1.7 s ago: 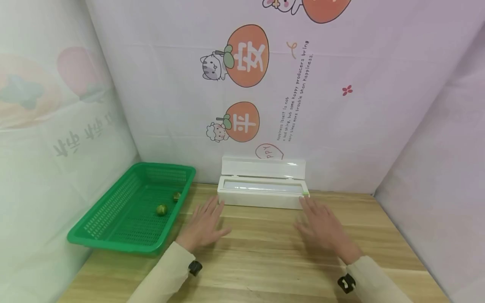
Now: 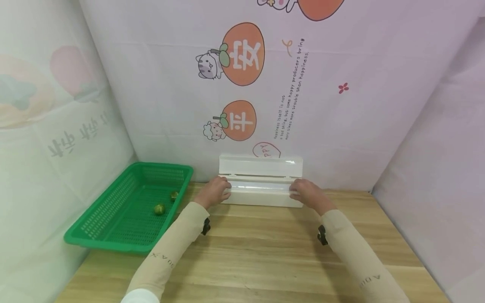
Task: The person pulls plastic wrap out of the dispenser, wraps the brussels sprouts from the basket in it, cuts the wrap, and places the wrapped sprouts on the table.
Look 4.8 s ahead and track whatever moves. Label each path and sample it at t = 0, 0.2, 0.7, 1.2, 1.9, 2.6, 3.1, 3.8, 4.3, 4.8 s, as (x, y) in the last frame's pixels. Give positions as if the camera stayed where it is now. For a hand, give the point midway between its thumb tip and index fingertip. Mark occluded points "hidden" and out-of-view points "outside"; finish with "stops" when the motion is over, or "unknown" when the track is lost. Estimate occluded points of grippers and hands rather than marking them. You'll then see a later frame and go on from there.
left hand: (235, 192) (235, 192) (235, 188) (235, 187) (234, 183) (230, 181) (232, 179) (230, 177) stops
right hand: (295, 195) (295, 195) (296, 192) (297, 190) (297, 186) (299, 182) (301, 181) (304, 181) (306, 181) (308, 183)

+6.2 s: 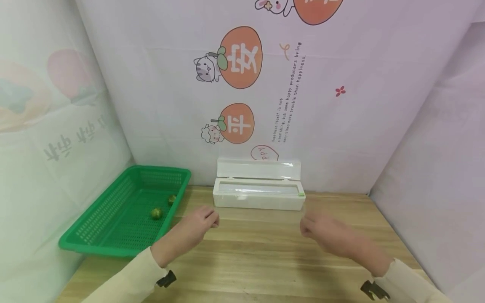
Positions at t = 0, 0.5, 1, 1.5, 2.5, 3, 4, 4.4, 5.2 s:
clear plastic wrap sheet: (260, 210) (259, 222) (258, 225) stops
left hand: (220, 226) (224, 248) (227, 253) (226, 252) (224, 243) (223, 244) (199, 200) (179, 193) (164, 206)
right hand: (310, 234) (304, 254) (297, 257) (299, 258) (303, 246) (304, 250) stops

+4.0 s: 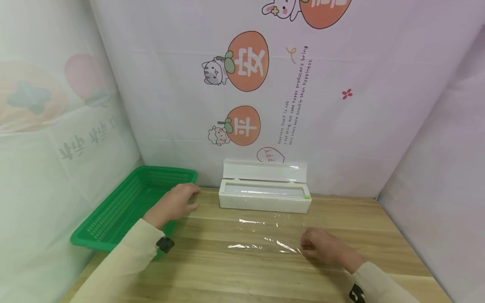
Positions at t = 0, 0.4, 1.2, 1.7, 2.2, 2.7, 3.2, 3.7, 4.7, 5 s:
green brussels sprout: (163, 213) (163, 213) (163, 213) (164, 212) (165, 208) (168, 196) (190, 189) (225, 196) (257, 222) (258, 226)
left hand: (205, 200) (185, 193) (171, 206) (171, 212) (172, 209) (176, 198) (198, 193) (231, 201) (263, 226) (264, 231)

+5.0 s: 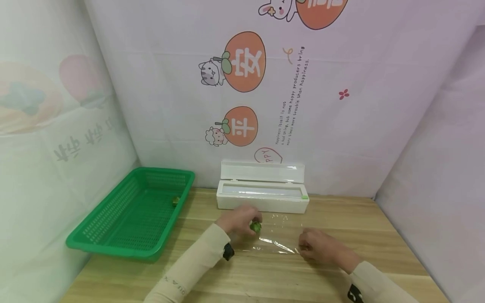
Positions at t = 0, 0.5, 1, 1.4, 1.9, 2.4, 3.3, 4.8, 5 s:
clear plastic wrap sheet: (268, 232) (269, 232) (270, 233) (267, 233) (266, 232) (265, 233) (265, 231) (261, 219) (261, 216)
left hand: (262, 231) (265, 233) (264, 234) (253, 227) (233, 237) (224, 252) (225, 249) (227, 218) (227, 221)
right hand: (307, 252) (307, 252) (307, 252) (306, 252) (309, 253) (306, 257) (306, 254) (302, 227) (302, 227)

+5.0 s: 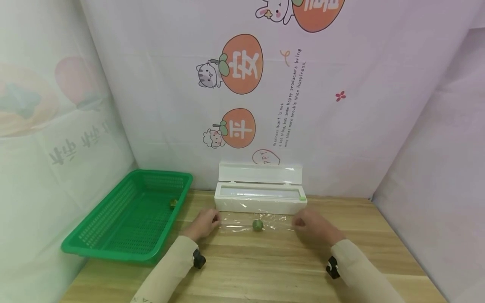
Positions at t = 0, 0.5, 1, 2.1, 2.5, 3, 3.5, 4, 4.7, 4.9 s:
green brussels sprout: (258, 225) (258, 226) (259, 235) (262, 234) (262, 233) (262, 234) (262, 231) (263, 231) (261, 227) (260, 224)
left hand: (225, 223) (227, 227) (225, 226) (235, 229) (257, 235) (261, 238) (262, 225) (267, 233) (267, 229) (264, 226)
right hand: (300, 229) (300, 230) (306, 231) (299, 233) (287, 233) (278, 236) (275, 232) (275, 232) (267, 229) (265, 228)

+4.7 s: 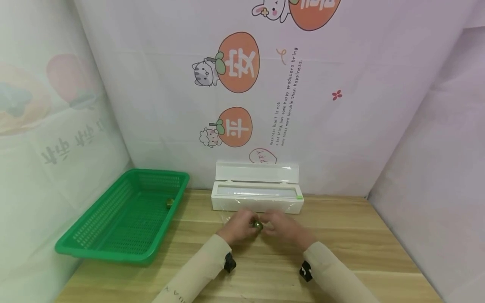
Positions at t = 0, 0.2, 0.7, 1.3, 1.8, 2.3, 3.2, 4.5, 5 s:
green brussels sprout: (258, 226) (257, 223) (254, 220) (255, 218) stops
left hand: (264, 228) (261, 225) (258, 222) (258, 220) (255, 219) (258, 217) (262, 204) (304, 197) (306, 198)
right hand: (264, 228) (262, 227) (259, 225) (262, 221) (260, 220) (259, 220) (301, 195) (296, 197) (298, 199)

